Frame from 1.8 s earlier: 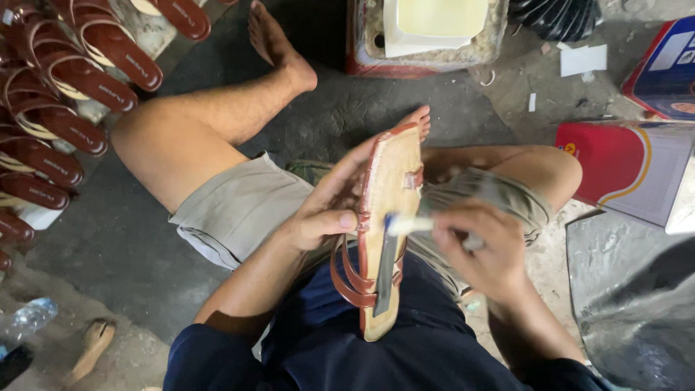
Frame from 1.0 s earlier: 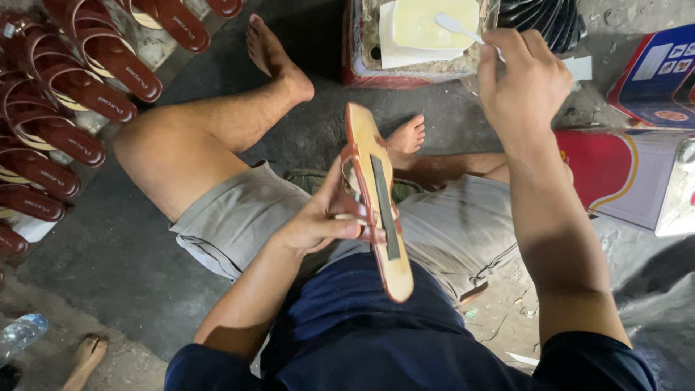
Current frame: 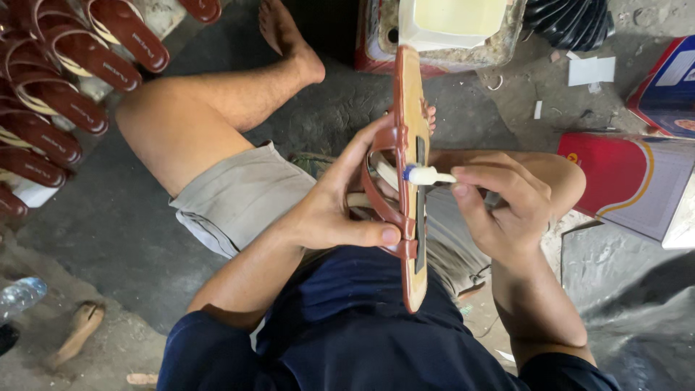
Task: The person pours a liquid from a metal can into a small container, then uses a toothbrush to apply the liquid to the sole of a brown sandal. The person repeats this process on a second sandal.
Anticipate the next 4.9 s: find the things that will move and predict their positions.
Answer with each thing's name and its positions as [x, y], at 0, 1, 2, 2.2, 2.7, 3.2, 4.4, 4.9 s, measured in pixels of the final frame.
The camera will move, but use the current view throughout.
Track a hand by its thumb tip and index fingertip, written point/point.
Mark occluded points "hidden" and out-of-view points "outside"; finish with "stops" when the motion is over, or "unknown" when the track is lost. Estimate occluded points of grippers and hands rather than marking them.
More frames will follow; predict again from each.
white and blue toothbrush: [447, 178] [452, 228] [466, 218] [464, 214] [492, 272] [510, 147] [452, 175] [456, 206]
brown strappy sandal: [406, 179] [387, 151] [375, 138] [376, 139] [393, 132] [423, 131] [413, 143] [408, 136]
left hand: [397, 238]/[399, 118] [388, 209]/[371, 98] [391, 192]/[347, 85] [389, 189]/[346, 83] [358, 125]/[360, 86] [414, 151]/[398, 83] [409, 174]/[412, 198] [405, 175]/[411, 172]
right hand: [458, 178]/[465, 172] [464, 218]/[470, 211] [483, 217]/[487, 214] [477, 214]/[485, 210] [446, 223]/[477, 213] [463, 152]/[480, 142] [461, 190]/[459, 175] [461, 211]/[468, 203]

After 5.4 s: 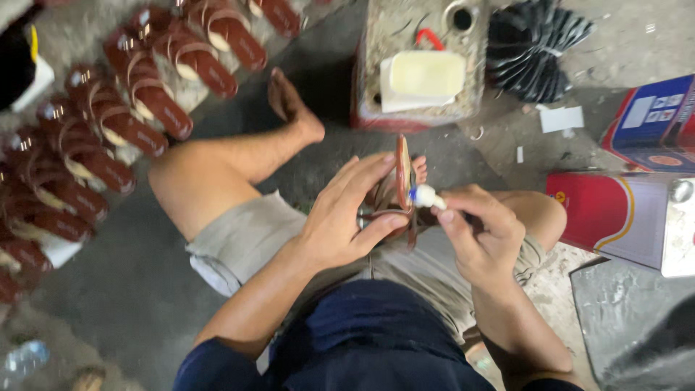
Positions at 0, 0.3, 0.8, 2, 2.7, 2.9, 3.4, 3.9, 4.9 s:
white and blue toothbrush: [439, 202] [448, 163] [449, 175] [451, 192] [455, 201] [449, 221] [461, 224] [462, 201] [464, 107]
brown strappy sandal: [403, 190] [408, 214] [401, 230] [399, 225] [403, 228] [397, 218] [400, 215] [406, 237] [354, 197]
left hand: [399, 222]/[389, 162] [399, 220]/[404, 153] [398, 211]/[407, 135] [394, 240]/[386, 143] [401, 239]/[391, 143] [395, 228]/[378, 137] [399, 230]/[384, 138] [398, 239]/[397, 155] [336, 176]/[345, 173]
right hand: [445, 208]/[445, 199] [456, 174]/[460, 163] [457, 181]/[464, 172] [456, 191]/[466, 187] [462, 199]/[469, 194] [455, 215]/[464, 212] [466, 219]/[475, 214] [464, 204]/[471, 196] [478, 112]/[476, 106]

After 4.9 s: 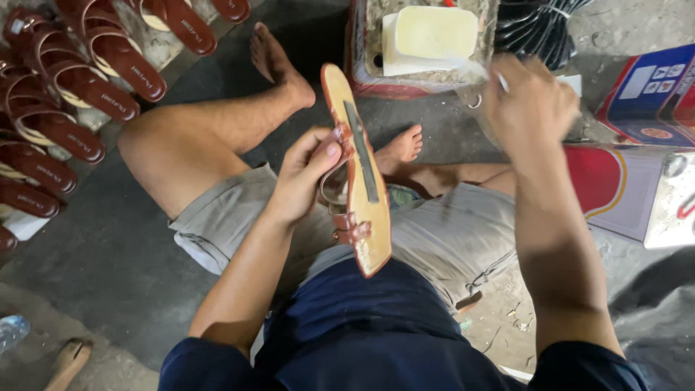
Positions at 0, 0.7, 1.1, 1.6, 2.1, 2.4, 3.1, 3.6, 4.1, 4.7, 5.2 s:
white and blue toothbrush: [480, 72] [430, 193] [429, 220] [435, 222] [447, 235] [443, 236] [493, 199] [438, 310] [453, 309] [476, 315] [583, 303]
brown strappy sandal: [356, 171] [386, 155] [383, 156] [382, 153] [385, 154] [387, 155] [392, 157] [388, 183] [392, 191] [403, 124] [417, 97]
left hand: [337, 147]/[346, 144] [383, 163]/[379, 148] [378, 149]/[377, 138] [377, 139]/[379, 136] [379, 134]/[383, 130] [378, 131]/[383, 127] [390, 139]/[383, 135] [403, 157]/[389, 150] [409, 164]/[385, 163] [383, 91]/[363, 74] [391, 102]/[376, 88]
right hand: [495, 78]/[493, 71] [436, 194]/[443, 186] [432, 221]/[441, 213] [437, 221]/[446, 214] [455, 226]/[462, 221] [453, 227]/[460, 222] [466, 209]/[478, 193] [416, 272]/[387, 249] [433, 274]/[405, 252] [512, 275]/[500, 281] [523, 246]/[545, 244]

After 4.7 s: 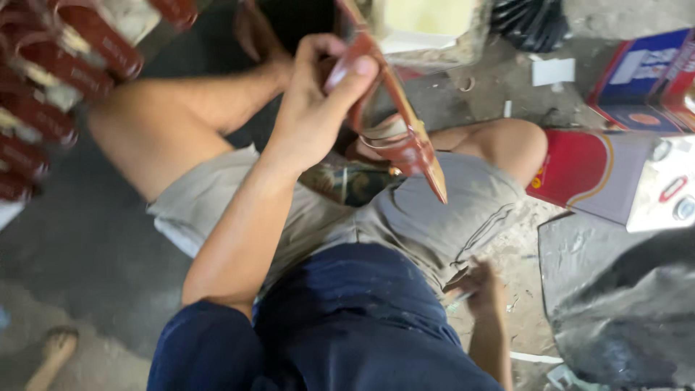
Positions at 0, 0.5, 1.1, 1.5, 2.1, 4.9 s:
white and blue toothbrush: [460, 298] [563, 285] [590, 211] [594, 196] [671, 181] [598, 51]
brown strappy sandal: [389, 103] [403, 75] [422, 116] [425, 118] [510, 118] hidden
left hand: [367, 67]/[347, 50] [376, 79]/[361, 64] [392, 166]/[344, 100] [398, 165]/[358, 108] [415, 252]/[407, 196] unknown
right hand: [496, 259]/[485, 264] [508, 229]/[529, 227] [506, 156]/[531, 169] [536, 150]/[536, 162] [555, 158]/[599, 171] [629, 20]/[624, 16]

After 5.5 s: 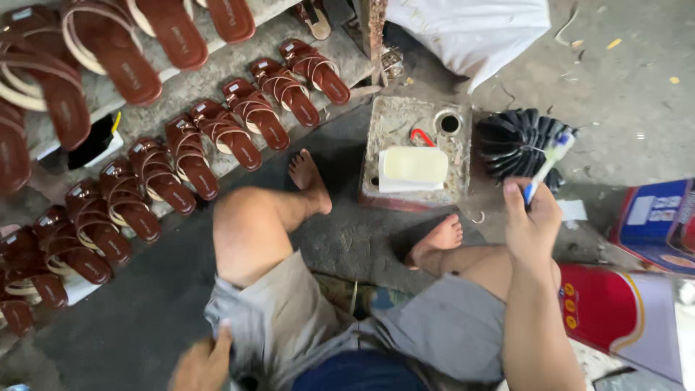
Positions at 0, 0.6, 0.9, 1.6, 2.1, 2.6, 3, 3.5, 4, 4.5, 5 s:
white and blue toothbrush: [543, 169] [597, 207] [605, 215] [596, 164] [407, 221] [414, 298] [439, 187] [440, 191] [425, 222] [388, 267] [379, 290]
brown strappy sandal: [316, 72] [316, 72] [316, 72] [311, 70] [356, 191] [359, 255] [337, 266] [335, 250] [337, 227] [345, 220] [346, 228]
left hand: [233, 352]/[220, 345] outside/[508, 341] [376, 169]/[374, 163] [327, 98]/[325, 92] [347, 280]/[352, 269] [346, 238]/[359, 207] [337, 282]/[337, 226] [352, 282]/[330, 218] [356, 269]/[324, 230] [362, 279]/[344, 263] [359, 284]/[338, 262]
right hand: [513, 186]/[511, 189] [562, 213]/[557, 221] [571, 217]/[565, 226] [545, 172]/[541, 181] [359, 282]/[380, 258] [378, 328]/[401, 298] [446, 200]/[446, 192] [452, 198]/[451, 192] [438, 238]/[436, 230] [399, 280]/[400, 269] [389, 292]/[390, 283]

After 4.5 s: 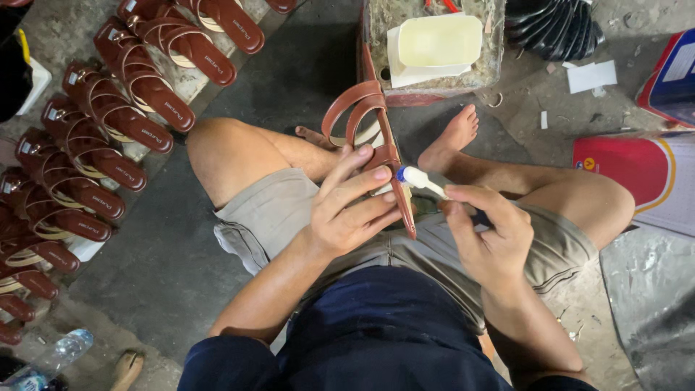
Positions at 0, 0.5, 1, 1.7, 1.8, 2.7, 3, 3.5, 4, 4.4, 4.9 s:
white and blue toothbrush: [437, 189] [433, 219] [440, 213] [437, 229] [460, 214] [452, 203] [451, 214] [453, 230] [459, 224] [456, 255] [448, 234]
brown strappy sandal: [382, 141] [380, 156] [392, 191] [399, 196] [397, 220] [419, 238] [396, 231] [371, 234] [363, 228] [362, 206] [405, 246]
left hand: [407, 207]/[388, 196] [407, 215]/[385, 198] [422, 240]/[391, 185] [395, 253]/[371, 152] [378, 233]/[376, 139] [401, 267]/[411, 176] [401, 254]/[403, 164] [398, 233]/[398, 148] [402, 226]/[403, 140] [387, 202]/[387, 128] [356, 235]/[402, 174]
right hand: [452, 202]/[454, 190] [444, 219]/[447, 210] [447, 215]/[455, 209] [457, 229]/[458, 219] [467, 226]/[466, 213] [461, 208]/[469, 202] [459, 214]/[468, 209] [461, 225]/[470, 220] [473, 222]/[482, 217] [468, 241]/[471, 239] [464, 227]/[468, 218]

